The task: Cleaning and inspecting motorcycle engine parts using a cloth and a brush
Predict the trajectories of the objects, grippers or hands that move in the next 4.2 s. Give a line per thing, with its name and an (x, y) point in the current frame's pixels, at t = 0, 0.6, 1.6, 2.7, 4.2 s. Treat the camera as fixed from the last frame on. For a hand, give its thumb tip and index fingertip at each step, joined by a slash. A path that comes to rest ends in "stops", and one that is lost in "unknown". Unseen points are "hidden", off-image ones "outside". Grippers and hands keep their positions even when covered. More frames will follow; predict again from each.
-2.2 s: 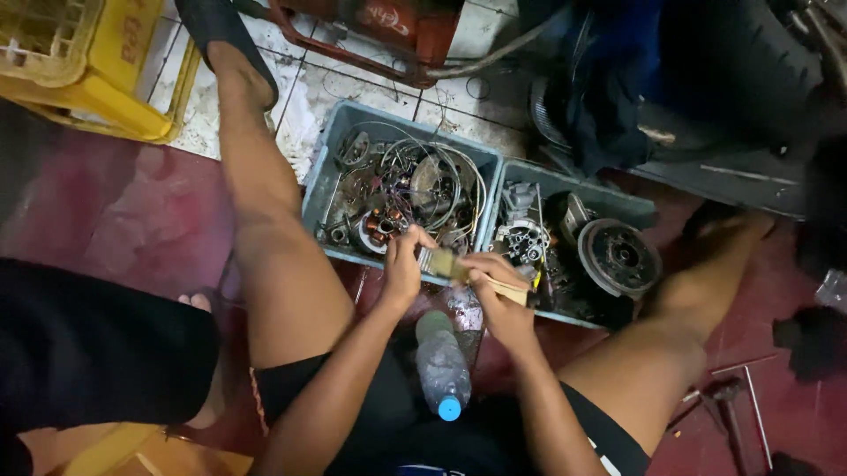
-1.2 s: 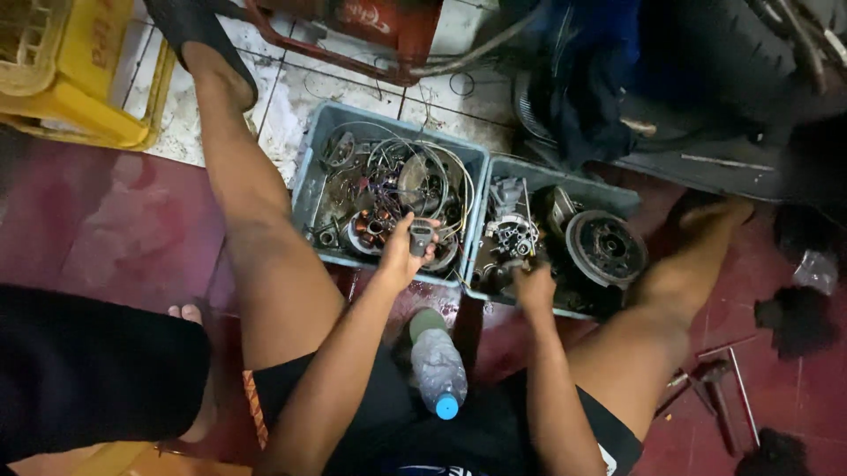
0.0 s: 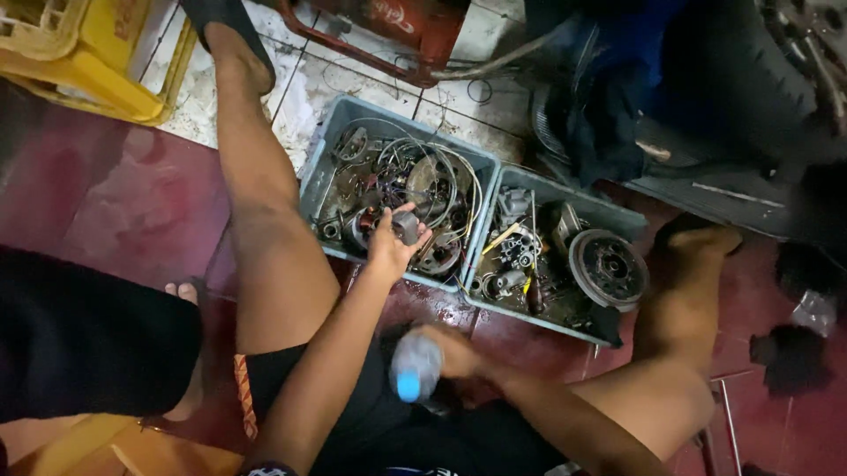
clear plastic bottle with blue cap: (418, 366) (467, 345) (453, 347) (454, 353) (447, 351)
left hand: (385, 208)/(409, 206) (394, 206)/(402, 214) (416, 219)/(419, 211) (408, 210)/(416, 224) (402, 209)/(415, 204)
right hand: (420, 360)/(413, 331) (466, 319)/(453, 311) (452, 332)/(444, 314) (450, 337)/(443, 320) (443, 331)/(439, 306)

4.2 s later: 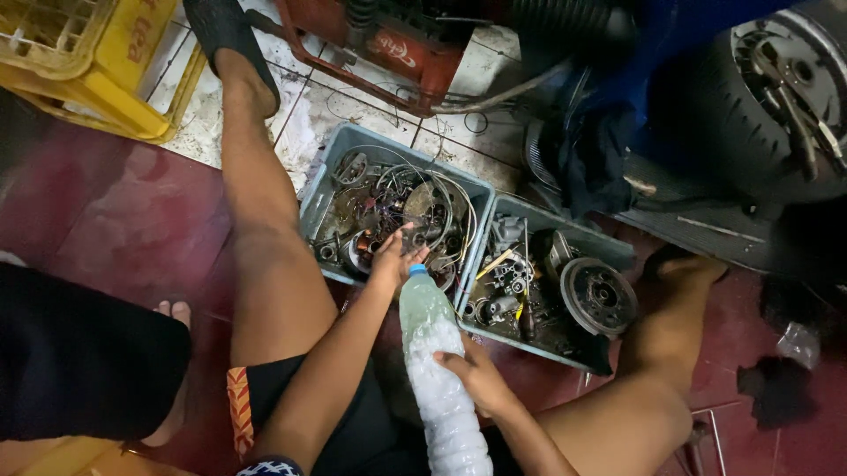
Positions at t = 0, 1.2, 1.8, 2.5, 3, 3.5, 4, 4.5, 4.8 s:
small ribbed metal engine part: (412, 243) (402, 242) (404, 246) (413, 235) (410, 238) (410, 238) (412, 224) (413, 223) (413, 234)
wooden-handled paintbrush: (494, 264) (494, 264) (494, 264) (494, 264) (494, 264) (494, 264) (503, 264) (513, 263) (484, 273)
clear plastic bottle with blue cap: (441, 374) (445, 379) (449, 379) (422, 341) (418, 373) (416, 363) stops
left hand: (399, 231)/(412, 226) (390, 222)/(414, 236) (396, 224)/(411, 234) (402, 214)/(418, 234) (399, 216)/(412, 228) (402, 214)/(414, 230) (433, 232)/(419, 212) (406, 212)/(407, 212) (416, 221)/(420, 223)
right hand: (438, 354)/(433, 329) (440, 358)/(433, 333) (442, 358)/(433, 336) (421, 351)/(426, 315) (435, 369)/(423, 340) (492, 272)/(489, 267) (491, 260)/(494, 259) (520, 280)/(520, 263) (496, 282)/(473, 260)

